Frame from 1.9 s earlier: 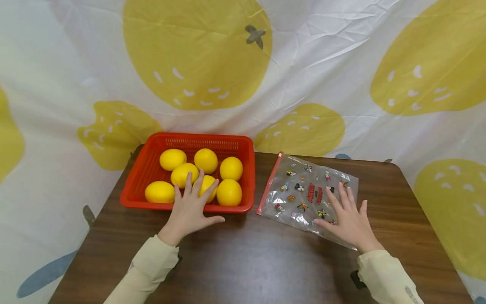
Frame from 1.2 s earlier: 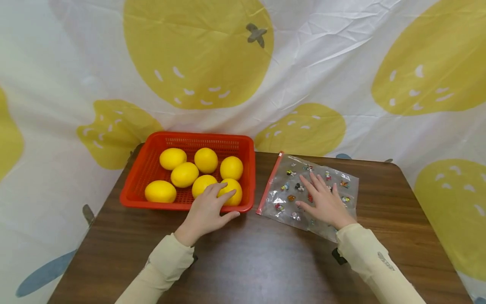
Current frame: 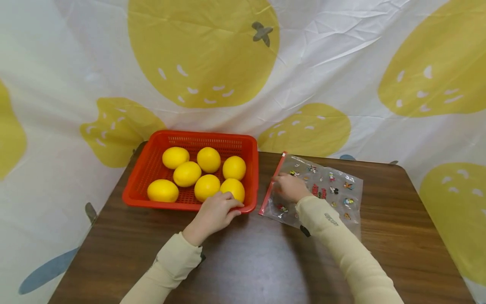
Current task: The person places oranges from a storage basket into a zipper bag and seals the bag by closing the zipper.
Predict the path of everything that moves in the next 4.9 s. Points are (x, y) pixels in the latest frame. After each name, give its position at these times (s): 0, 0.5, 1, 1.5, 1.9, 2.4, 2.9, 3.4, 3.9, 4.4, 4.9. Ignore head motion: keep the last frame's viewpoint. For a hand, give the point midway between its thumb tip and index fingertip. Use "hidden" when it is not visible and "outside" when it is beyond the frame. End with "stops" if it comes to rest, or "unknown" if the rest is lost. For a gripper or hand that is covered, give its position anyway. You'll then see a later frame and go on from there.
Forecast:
clear printed zipper bag with red zip: (314, 198) (315, 198) (315, 198) (315, 198) (315, 199) (314, 199) (318, 201) (322, 204) (321, 208) (318, 207) (314, 198)
left hand: (245, 207) (245, 207) (245, 207) (245, 207) (244, 207) (245, 207) (245, 207) (248, 202) (288, 174) (285, 178) (276, 178)
right hand: (273, 183) (273, 186) (273, 188) (272, 186) (275, 186) (279, 180) (300, 179) (306, 180) (309, 182) (306, 183) (323, 171)

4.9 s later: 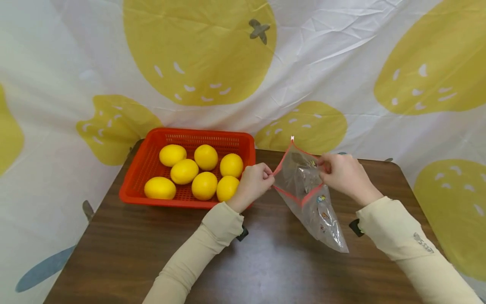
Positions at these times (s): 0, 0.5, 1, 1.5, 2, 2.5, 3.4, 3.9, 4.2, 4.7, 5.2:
clear printed zipper bag with red zip: (311, 195) (313, 190) (310, 195) (308, 201) (308, 205) (309, 204) stops
yellow orange: (204, 186) (204, 186) (204, 186) (204, 186) (204, 186) (204, 186) (205, 186) (205, 185) (206, 184) (210, 177) (223, 174)
left hand: (273, 175) (266, 177) (262, 180) (254, 178) (222, 170) (215, 174) (217, 180) (217, 180) (216, 179) (218, 172) (231, 168)
right hand: (319, 168) (337, 161) (332, 168) (311, 170) (302, 172) stops

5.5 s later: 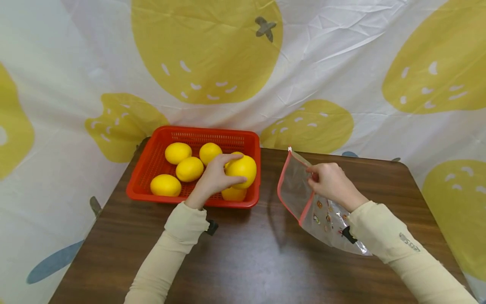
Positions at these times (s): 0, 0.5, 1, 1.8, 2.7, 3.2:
clear printed zipper bag with red zip: (318, 204) (319, 204) (320, 205) (319, 204) (317, 193) (316, 193)
yellow orange: (241, 171) (269, 174) (289, 182) (285, 187) (323, 199) (323, 199)
left hand: (248, 166) (273, 169) (293, 176) (293, 183) (286, 168) (240, 159)
right hand: (307, 174) (307, 174) (308, 173) (311, 171) (317, 158) (321, 155)

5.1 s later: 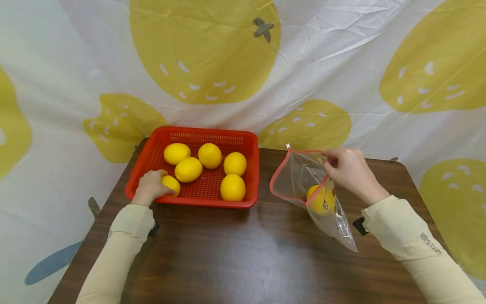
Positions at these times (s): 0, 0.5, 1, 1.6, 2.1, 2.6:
yellow orange: (165, 186) (166, 186) (168, 185) (173, 180) (193, 171) (221, 168)
left hand: (178, 180) (179, 181) (180, 180) (183, 175) (202, 166) (229, 164)

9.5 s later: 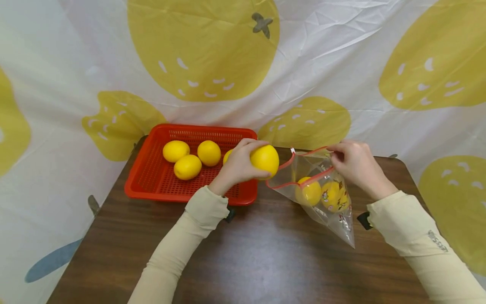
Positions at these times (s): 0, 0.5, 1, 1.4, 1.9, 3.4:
yellow orange: (264, 161) (289, 163) (298, 170) (302, 172) (317, 209) (317, 209)
left hand: (271, 158) (294, 159) (300, 167) (305, 171) (302, 170) (208, 147)

